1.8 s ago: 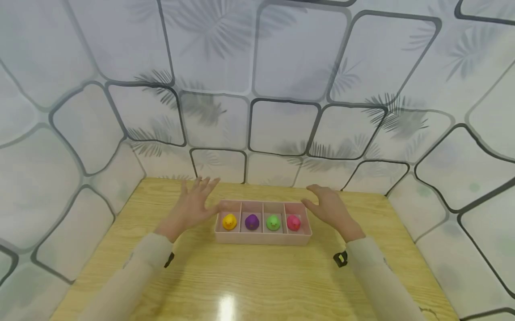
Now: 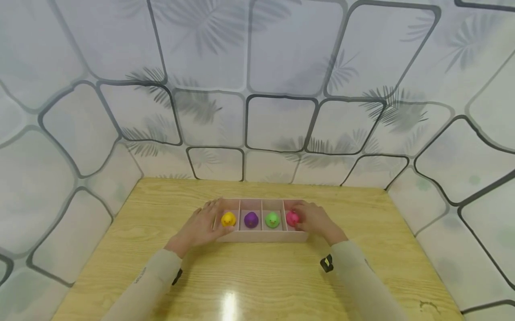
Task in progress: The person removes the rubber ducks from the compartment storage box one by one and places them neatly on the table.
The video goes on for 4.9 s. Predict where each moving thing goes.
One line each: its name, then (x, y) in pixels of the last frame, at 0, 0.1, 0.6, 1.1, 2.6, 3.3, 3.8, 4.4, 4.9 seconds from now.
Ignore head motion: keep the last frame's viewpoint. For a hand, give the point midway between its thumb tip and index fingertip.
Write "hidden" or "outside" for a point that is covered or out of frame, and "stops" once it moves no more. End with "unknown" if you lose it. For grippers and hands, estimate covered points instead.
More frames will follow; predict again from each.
pink rubber duck: (293, 219) (293, 219) (293, 218) (292, 218) (299, 208) (309, 204) (321, 205) (327, 214) (328, 219)
right hand: (292, 218) (292, 218) (289, 217) (289, 218) (299, 208) (306, 202) (318, 203) (325, 212) (326, 217)

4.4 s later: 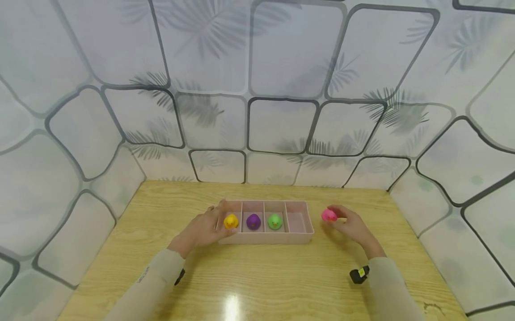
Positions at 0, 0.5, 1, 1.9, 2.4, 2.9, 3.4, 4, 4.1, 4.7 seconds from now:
pink rubber duck: (329, 216) (330, 220) (327, 223) stops
right hand: (327, 214) (328, 218) (325, 221) (325, 223) (325, 222) (319, 207) (299, 204) (285, 211) (283, 212) (276, 218)

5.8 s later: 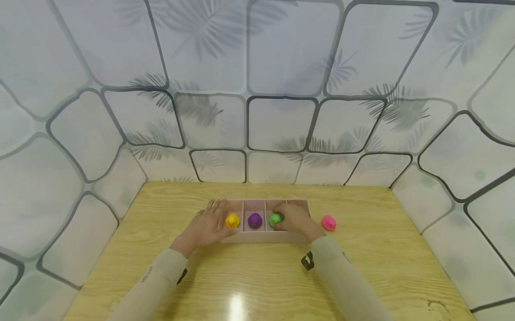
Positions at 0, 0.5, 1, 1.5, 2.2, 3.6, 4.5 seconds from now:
green rubber duck: (275, 219) (277, 218) (282, 211) (290, 206) (303, 204) (337, 206) (347, 215)
right hand: (274, 219) (274, 219) (278, 211) (286, 206) (300, 203) (336, 204) (346, 214)

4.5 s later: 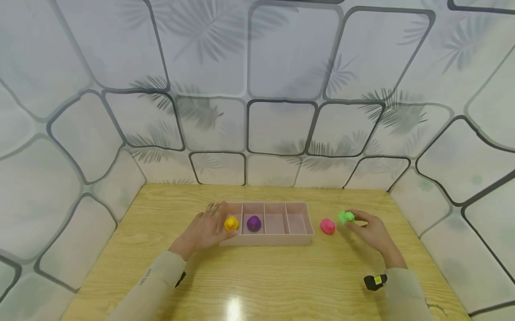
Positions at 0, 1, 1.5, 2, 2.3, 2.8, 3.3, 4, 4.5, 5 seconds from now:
green rubber duck: (346, 218) (347, 224) (346, 225) stops
right hand: (345, 216) (346, 223) (345, 225) (345, 225) (345, 226) (345, 226) (341, 218) (322, 206) (308, 203) (291, 205)

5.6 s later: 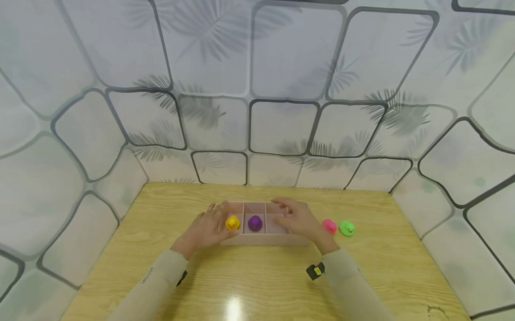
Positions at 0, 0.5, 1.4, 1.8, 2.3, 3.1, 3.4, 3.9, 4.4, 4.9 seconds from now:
purple rubber duck: (255, 224) (255, 224) (255, 224) (255, 223) (255, 222) (254, 222) (254, 222) (254, 221) (257, 218) (261, 209)
right hand: (273, 209) (263, 214) (255, 221) (254, 221) (253, 223) (250, 222) (250, 222) (250, 223) (252, 221) (257, 210)

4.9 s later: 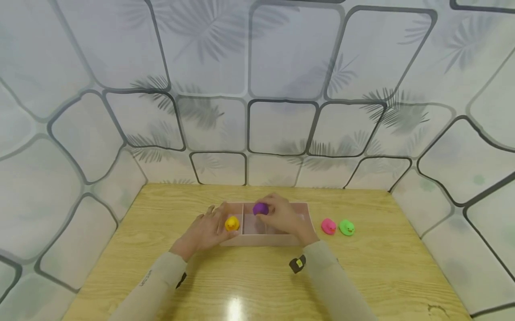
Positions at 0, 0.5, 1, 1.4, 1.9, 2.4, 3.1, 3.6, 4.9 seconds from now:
purple rubber duck: (261, 210) (269, 207) (279, 205) (293, 205) (313, 205) (330, 205) (346, 209) (357, 215) (364, 226)
right hand: (256, 211) (267, 209) (278, 204) (292, 204) (311, 204) (328, 205) (346, 208) (356, 214) (363, 225)

